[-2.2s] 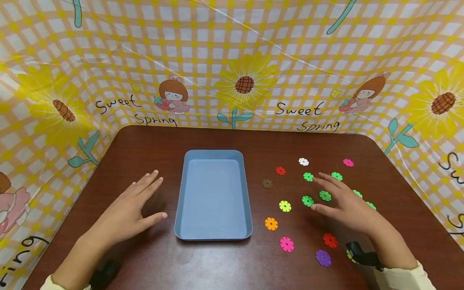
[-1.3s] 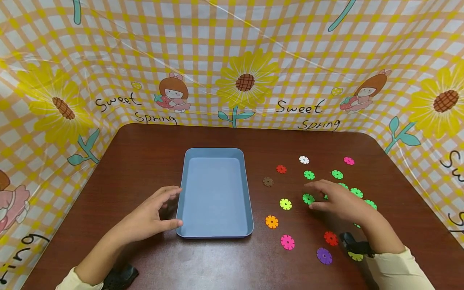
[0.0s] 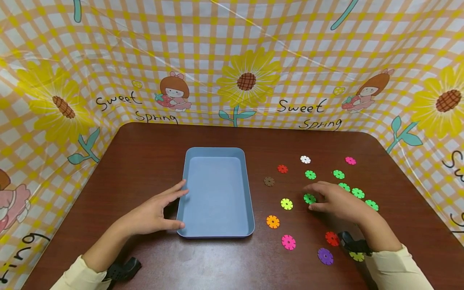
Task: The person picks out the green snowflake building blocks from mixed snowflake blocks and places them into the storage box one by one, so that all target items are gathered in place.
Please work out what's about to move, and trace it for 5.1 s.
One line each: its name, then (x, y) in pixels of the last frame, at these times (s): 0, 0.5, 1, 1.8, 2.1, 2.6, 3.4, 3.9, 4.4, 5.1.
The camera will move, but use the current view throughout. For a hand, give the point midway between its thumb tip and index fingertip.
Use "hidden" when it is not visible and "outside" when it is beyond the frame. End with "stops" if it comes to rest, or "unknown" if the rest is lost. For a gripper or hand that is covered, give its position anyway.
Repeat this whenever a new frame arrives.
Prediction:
green snowflake block: (310, 199) (310, 199) (310, 199) (309, 200) (310, 199) (310, 199) (308, 199) (303, 199) (295, 199) (276, 185)
right hand: (315, 199) (315, 198) (316, 199) (319, 202) (320, 202) (319, 202) (318, 202) (313, 202) (304, 201) (286, 189)

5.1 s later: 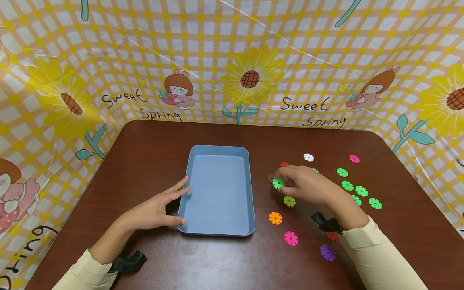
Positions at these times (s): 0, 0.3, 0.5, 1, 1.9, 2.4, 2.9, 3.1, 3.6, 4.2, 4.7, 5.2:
green snowflake block: (278, 183) (268, 179) (260, 177) (243, 168) (225, 154) (215, 153) (206, 156) (204, 159) (201, 162) stops
right hand: (289, 186) (279, 181) (272, 178) (255, 171) (236, 156) (227, 155) (217, 157) (215, 159) (212, 163) (213, 163) (213, 163) (215, 157)

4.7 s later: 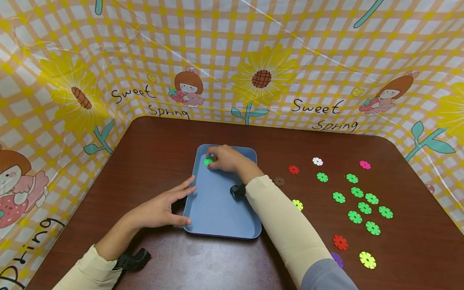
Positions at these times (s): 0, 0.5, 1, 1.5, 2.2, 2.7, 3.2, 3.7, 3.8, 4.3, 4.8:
right hand: (220, 163) (222, 157) (240, 147) (270, 149) (315, 159) (328, 171) (329, 177) (331, 178) (331, 178) (329, 177) (328, 176)

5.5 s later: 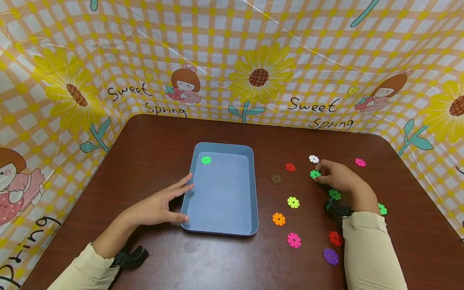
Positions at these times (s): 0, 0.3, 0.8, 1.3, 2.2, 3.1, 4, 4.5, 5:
green snowflake block: (315, 174) (315, 173) (314, 173) (311, 171) (292, 161) (259, 153) (228, 154) (216, 156) (206, 164)
right hand: (325, 176) (324, 175) (324, 175) (321, 172) (303, 163) (271, 155) (240, 155) (229, 157) (220, 165)

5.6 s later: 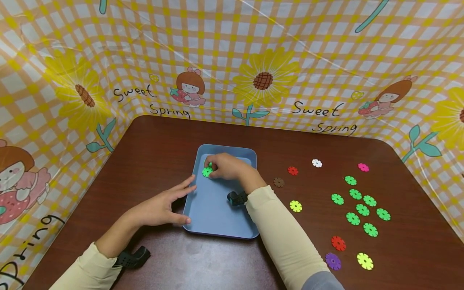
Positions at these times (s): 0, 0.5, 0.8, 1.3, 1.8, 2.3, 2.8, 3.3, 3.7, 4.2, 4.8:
right hand: (220, 173) (220, 173) (220, 173) (221, 169) (235, 161) (263, 164) (308, 174) (338, 185) (343, 196) stops

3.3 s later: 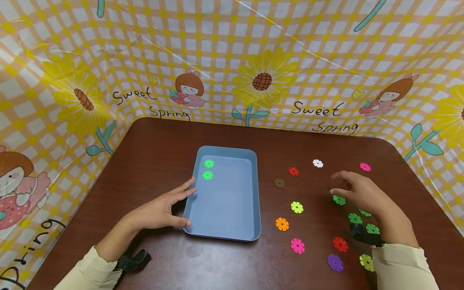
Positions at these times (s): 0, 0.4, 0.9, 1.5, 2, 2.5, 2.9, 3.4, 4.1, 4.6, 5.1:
green snowflake block: (339, 200) (338, 199) (340, 198) (341, 198) (341, 198) (342, 198) (335, 196) (327, 189) (300, 174) (279, 167) (248, 166)
right hand: (339, 186) (344, 197) (345, 199) (346, 199) (344, 198) (346, 198) (341, 197) (334, 190) (309, 175) (288, 168) (259, 167)

